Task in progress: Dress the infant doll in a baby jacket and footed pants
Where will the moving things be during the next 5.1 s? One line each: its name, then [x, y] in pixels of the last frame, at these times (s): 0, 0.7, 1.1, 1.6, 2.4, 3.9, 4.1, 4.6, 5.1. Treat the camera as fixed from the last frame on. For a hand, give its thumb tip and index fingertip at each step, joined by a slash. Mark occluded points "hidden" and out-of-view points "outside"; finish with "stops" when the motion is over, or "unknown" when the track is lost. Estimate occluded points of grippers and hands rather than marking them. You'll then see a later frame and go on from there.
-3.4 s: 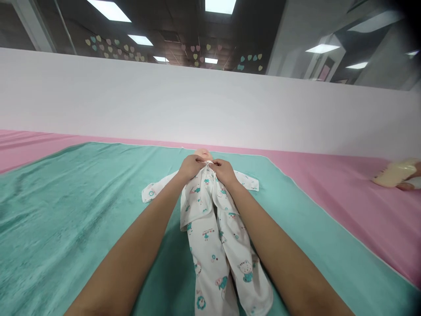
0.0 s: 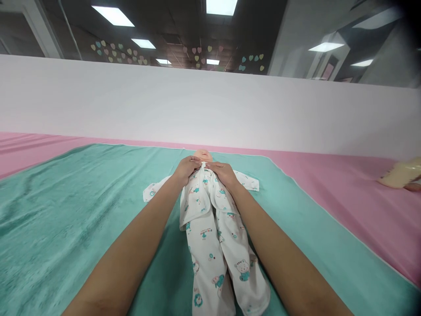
left hand: [203, 165]/[200, 162] [202, 165]/[207, 164] [200, 165]/[206, 162] [208, 176]/[209, 174] [205, 173]/[207, 175] [207, 175]/[206, 177] [208, 175]/[206, 178] [205, 178]/[206, 176] [205, 177]/[207, 168]
right hand: [208, 166]/[206, 165] [208, 166]/[205, 166] [209, 167]/[209, 168] [211, 182]/[211, 177] [209, 177]/[209, 176] [213, 179]/[208, 177] [212, 183]/[206, 179] [211, 194]/[202, 187] [213, 192]/[205, 185]

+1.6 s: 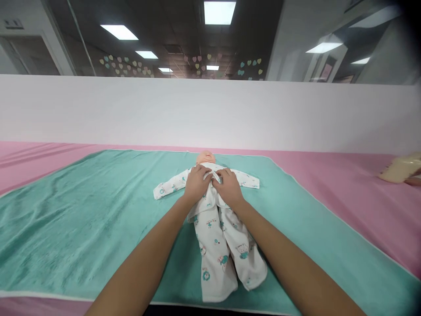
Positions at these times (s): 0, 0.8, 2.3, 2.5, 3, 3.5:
right hand: [214, 179]/[214, 175] [213, 175]/[212, 175] [215, 177]/[211, 175] [215, 180]/[210, 177] [214, 190]/[206, 184] [216, 188]/[209, 182]

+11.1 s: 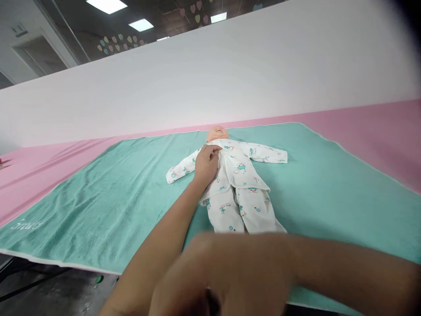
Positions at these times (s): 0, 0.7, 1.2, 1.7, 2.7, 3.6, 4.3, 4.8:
left hand: [216, 154]/[222, 150] [216, 160]/[221, 159] [224, 169]/[227, 168] [223, 162]/[221, 166] [225, 161]/[225, 159] [221, 169]/[226, 159] [225, 165]/[226, 160] [216, 168]/[221, 168]

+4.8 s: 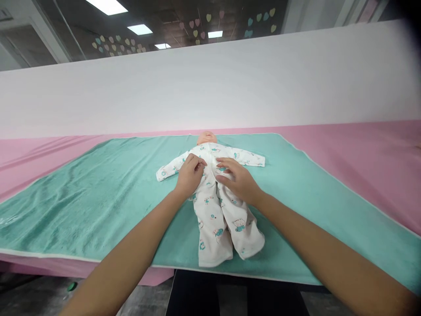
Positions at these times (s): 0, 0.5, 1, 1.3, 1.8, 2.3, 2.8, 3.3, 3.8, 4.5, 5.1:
white printed baby pants: [225, 219] [224, 210] [227, 222] [228, 222] [224, 221] [225, 227] stops
left hand: [202, 166]/[207, 167] [257, 276]/[252, 245] [255, 291]/[267, 292] [215, 276]/[220, 260] [194, 289]/[205, 287] [182, 211]/[179, 210] [189, 197]/[187, 202] [190, 200]/[185, 206] unknown
right hand: [219, 177]/[215, 167] [254, 252]/[252, 240] [283, 283]/[280, 291] [268, 289]/[266, 274] [228, 273]/[226, 281] [250, 188]/[249, 179] [241, 189]/[244, 188] [248, 190]/[253, 198] [261, 159]/[265, 164] [265, 158]/[266, 159] [266, 160]/[268, 159]

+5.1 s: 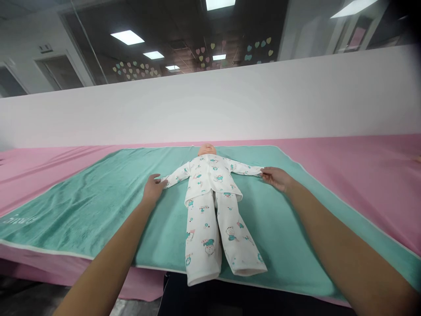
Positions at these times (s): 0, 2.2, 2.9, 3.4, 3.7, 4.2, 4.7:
right hand: [261, 171]/[262, 170] [267, 168]/[267, 167] [254, 163]/[255, 160] [244, 169]/[244, 162] [243, 170]/[244, 162] [242, 171]/[244, 163] [242, 171]/[243, 166]

